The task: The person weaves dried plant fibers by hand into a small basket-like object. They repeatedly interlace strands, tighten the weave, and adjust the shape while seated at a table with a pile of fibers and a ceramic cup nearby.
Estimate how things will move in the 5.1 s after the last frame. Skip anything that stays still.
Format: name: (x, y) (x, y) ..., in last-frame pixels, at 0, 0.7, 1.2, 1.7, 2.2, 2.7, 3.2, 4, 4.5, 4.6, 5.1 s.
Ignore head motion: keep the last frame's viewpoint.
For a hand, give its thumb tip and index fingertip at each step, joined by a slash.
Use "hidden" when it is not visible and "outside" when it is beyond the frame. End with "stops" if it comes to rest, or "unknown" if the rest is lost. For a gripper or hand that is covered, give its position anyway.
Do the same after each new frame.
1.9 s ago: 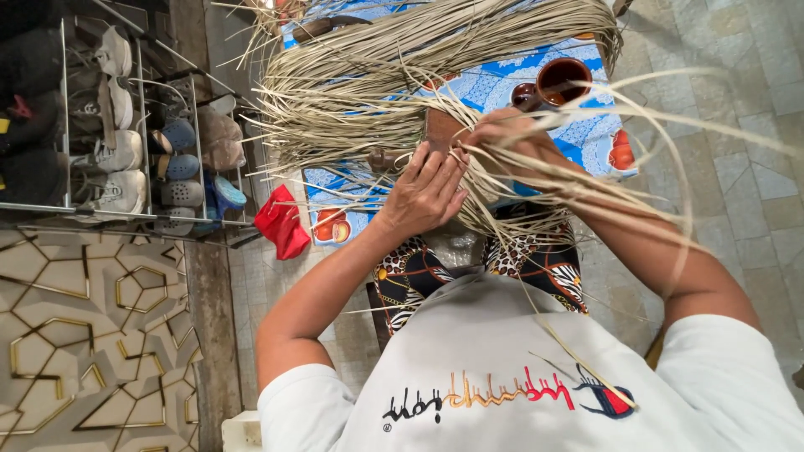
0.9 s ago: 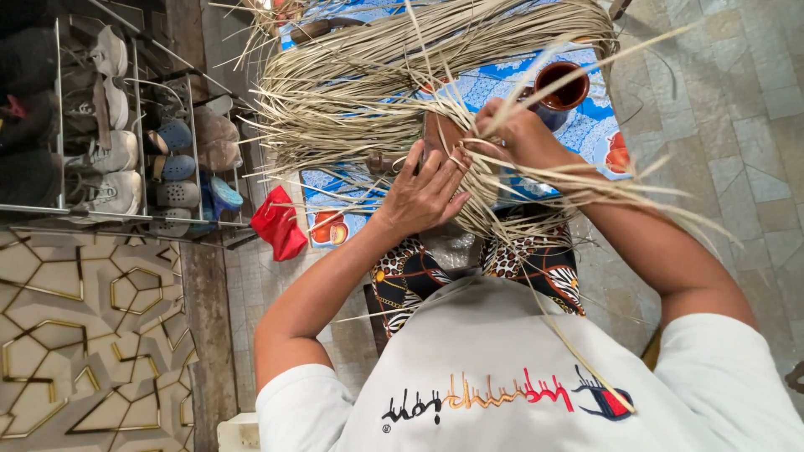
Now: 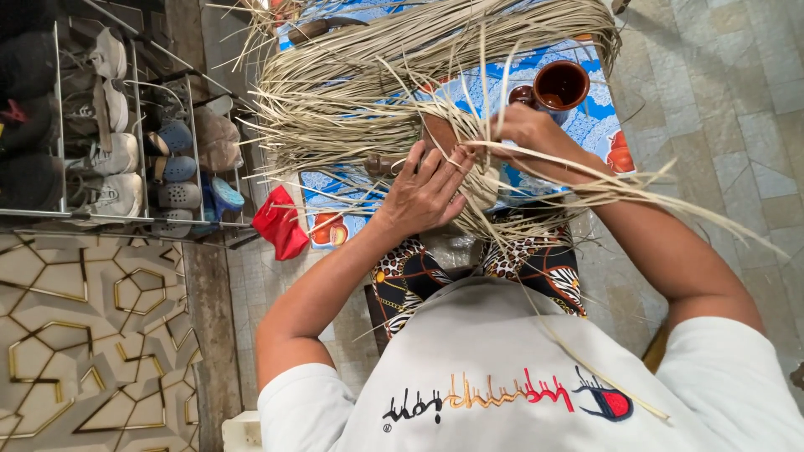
partly woven fiber basket on wooden form: (466, 169) (465, 168) (465, 167) (471, 162) (471, 163) (469, 164) (468, 168) (472, 173) (475, 177) stops
left hand: (466, 192)/(473, 159) (473, 195)/(472, 158) (480, 195)/(474, 155) (486, 188)/(487, 148) (484, 198)/(489, 153) (484, 201)/(487, 156) (488, 198)/(484, 160) (474, 206)/(464, 163) (441, 195)/(442, 163) (424, 198)/(421, 169) (435, 184)/(430, 173)
right hand: (487, 153)/(484, 147) (488, 203)/(493, 172) (542, 124)/(545, 149) (663, 65)/(665, 49) (488, 142)/(490, 143) (483, 143)/(489, 149) (478, 149)/(499, 151) (265, 246)/(206, 224) (510, 167)/(500, 150) (504, 171)/(493, 154) (497, 176)/(485, 161)

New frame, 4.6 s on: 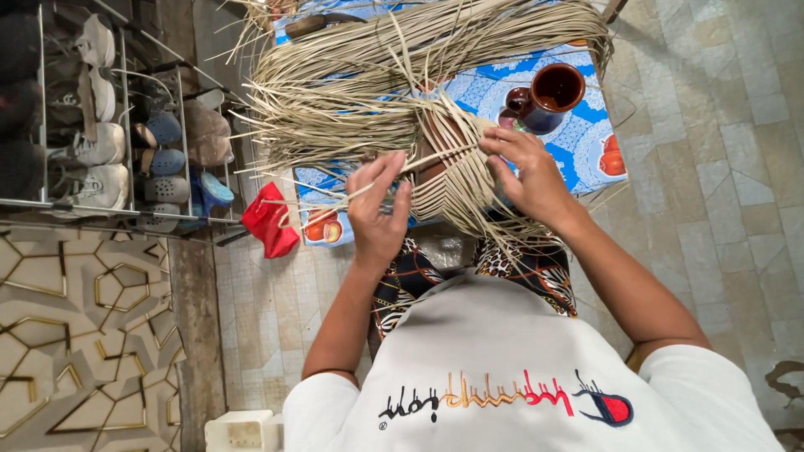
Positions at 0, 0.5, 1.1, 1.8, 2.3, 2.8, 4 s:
left hand: (409, 182)/(407, 153) (421, 171)/(416, 159) (426, 173)/(417, 166) (431, 173)/(421, 153) stops
right hand: (489, 160)/(478, 143) (482, 165)/(471, 149) (454, 177)/(473, 140) (455, 178)/(496, 113) (504, 194)/(503, 131) (469, 192)/(466, 133) (496, 148)/(491, 103)

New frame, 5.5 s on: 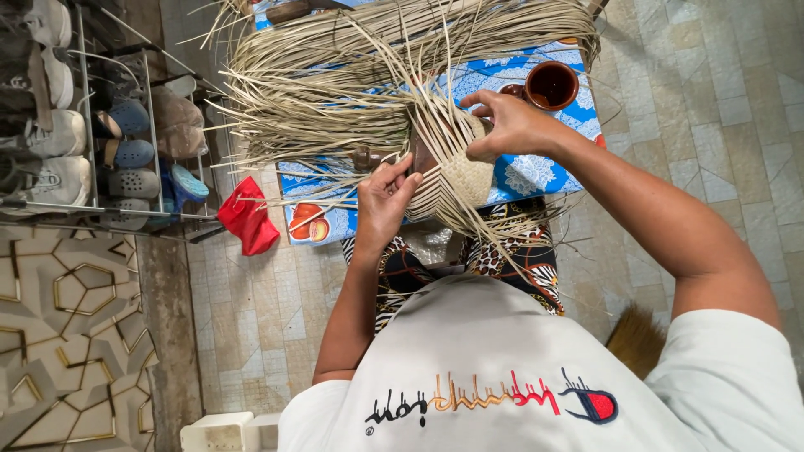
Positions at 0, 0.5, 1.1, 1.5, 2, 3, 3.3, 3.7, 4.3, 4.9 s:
right hand: (474, 153)/(464, 104) (467, 163)/(462, 103) (461, 165)/(460, 98) (456, 164)/(458, 100) (440, 170)/(456, 101) (446, 175)/(460, 88) (443, 171)/(456, 87) (458, 175)/(444, 144) (445, 178)/(436, 178) (465, 224)/(455, 224)

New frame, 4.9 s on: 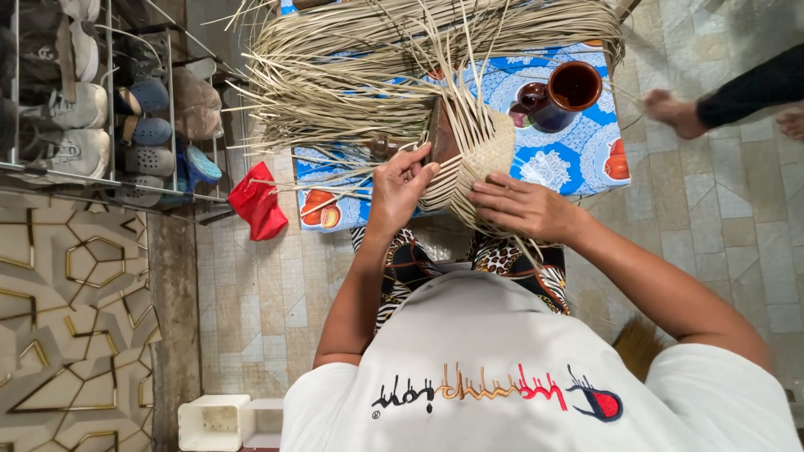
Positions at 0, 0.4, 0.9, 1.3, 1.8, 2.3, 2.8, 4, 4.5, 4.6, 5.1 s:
left hand: (436, 168)/(427, 143) (435, 168)/(424, 143) (435, 170)/(426, 139) (436, 168)/(428, 139) (439, 171)/(434, 142) (441, 172)/(435, 142) (433, 175)/(423, 142) (435, 165)/(424, 133) (432, 166)/(425, 124) (457, 172)/(466, 137) (476, 184)/(474, 150)
right hand: (485, 214)/(475, 212) (543, 172)/(537, 133) (485, 184)/(487, 98) (432, 107)/(426, 95) (416, 90)/(432, 123) (418, 82)/(430, 110) (501, 168)/(473, 101) (457, 180)/(458, 150) (457, 183)/(461, 148) (457, 180)/(462, 146) (463, 176)/(461, 145)

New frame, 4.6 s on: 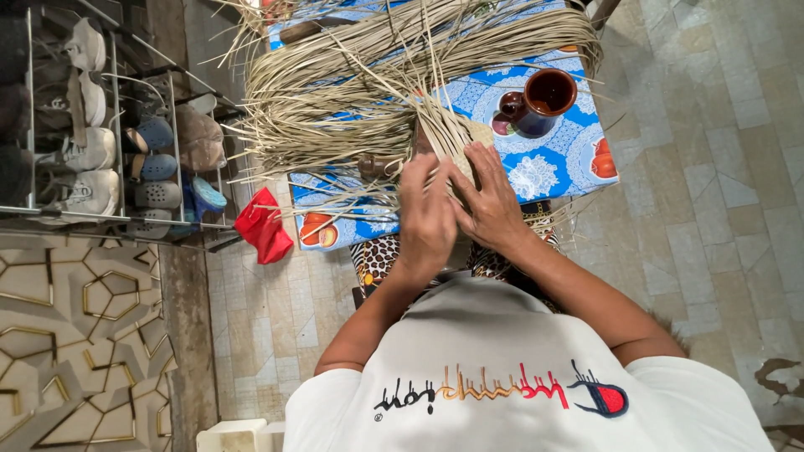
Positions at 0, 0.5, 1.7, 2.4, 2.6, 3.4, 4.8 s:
left hand: (440, 189)/(444, 156) (460, 199)/(454, 167) (435, 165)/(405, 136) (433, 163)/(406, 135) stops
right hand: (444, 196)/(444, 163) (449, 192)/(443, 162) (472, 163)/(459, 148) (408, 94)/(449, 105) (376, 122)/(423, 114) (449, 106)/(453, 117) (416, 118)/(424, 120)

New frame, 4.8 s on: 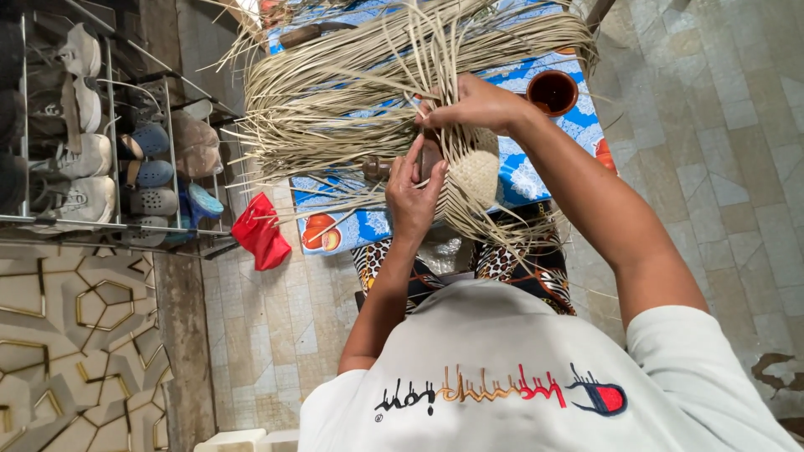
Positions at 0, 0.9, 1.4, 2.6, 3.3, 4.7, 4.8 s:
left hand: (441, 163)/(417, 136) (442, 164)/(417, 135) (437, 166)/(416, 138) (445, 182)/(447, 170) (449, 186)/(445, 168) (451, 192)/(451, 172) (450, 191)/(450, 171)
right hand: (424, 120)/(432, 122) (537, 153)/(520, 129) (468, 195)/(441, 169) (461, 189)/(455, 180) (442, 153)/(440, 145) (449, 160)/(451, 152) (450, 159)/(455, 150)

